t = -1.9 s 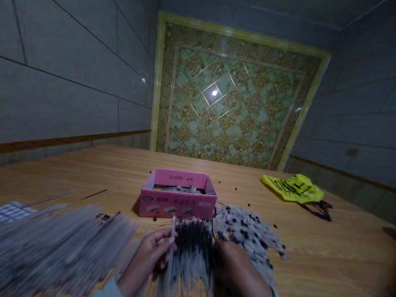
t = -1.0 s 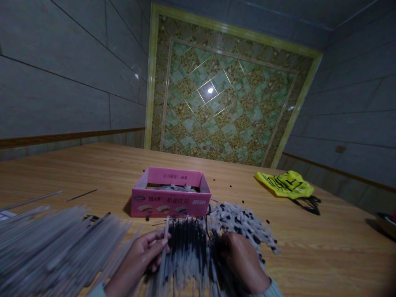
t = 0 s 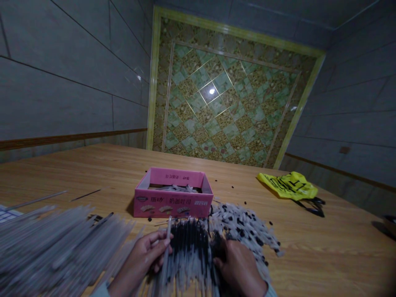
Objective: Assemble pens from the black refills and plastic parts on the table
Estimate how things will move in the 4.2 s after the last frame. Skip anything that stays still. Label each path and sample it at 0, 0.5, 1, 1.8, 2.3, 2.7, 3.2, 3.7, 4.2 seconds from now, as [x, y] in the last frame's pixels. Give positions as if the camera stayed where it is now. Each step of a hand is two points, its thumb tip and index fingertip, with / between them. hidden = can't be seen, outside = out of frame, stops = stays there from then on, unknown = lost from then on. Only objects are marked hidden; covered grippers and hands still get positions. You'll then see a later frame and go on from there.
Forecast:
translucent pen barrel: [168, 238] [166, 248] [164, 244] [171, 239] [163, 234] [165, 236] [167, 237] stops
thin black pen refill: hidden [186, 266] [176, 278] hidden hidden hidden hidden hidden hidden
left hand: [171, 237]/[171, 238] [166, 233]/[165, 233] [166, 234]/[164, 235] [161, 237]/[164, 234] [156, 240]/[158, 232] [158, 239]/[161, 233] [160, 238]/[163, 234] [160, 240]/[163, 236] [167, 240]/[166, 233]
right hand: [221, 261]/[224, 259] [190, 278]/[196, 280] outside/[188, 291] [215, 236]/[210, 236] [213, 248]/[212, 246] [217, 262]/[219, 260] [213, 257]/[215, 258] [217, 285]/[224, 278] [218, 263]/[218, 261]

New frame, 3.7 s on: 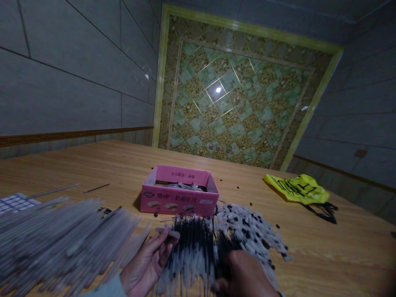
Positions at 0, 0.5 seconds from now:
right hand: [221, 284]/[229, 278] [222, 262]/[223, 261]

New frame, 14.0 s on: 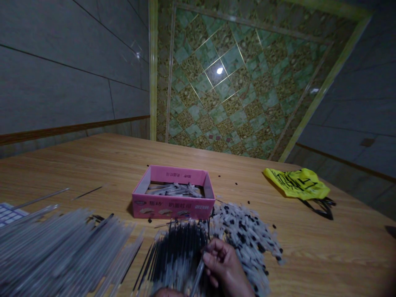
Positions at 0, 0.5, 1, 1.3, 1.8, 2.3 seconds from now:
translucent pen barrel: [199, 273] [197, 280] [191, 248] [188, 194] hidden hidden
right hand: [205, 255]/[207, 257] [199, 259]/[206, 262] [214, 223]/[215, 220] [203, 192]/[202, 192] [206, 217]/[203, 213] [233, 258]/[229, 254]

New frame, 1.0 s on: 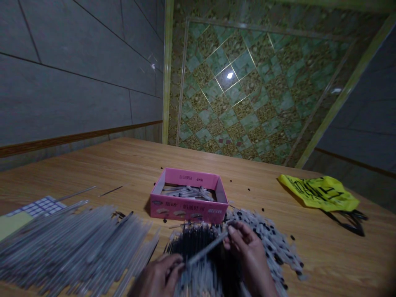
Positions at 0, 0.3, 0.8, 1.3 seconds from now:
translucent pen barrel: [206, 249] [203, 196] hidden hidden
left hand: [185, 263]/[186, 269] [144, 256]/[151, 248] [142, 258]/[146, 251] [177, 248]/[176, 249]
right hand: [229, 227]/[229, 224] [217, 196]/[216, 195] [220, 220]/[217, 216] [248, 265]/[243, 261]

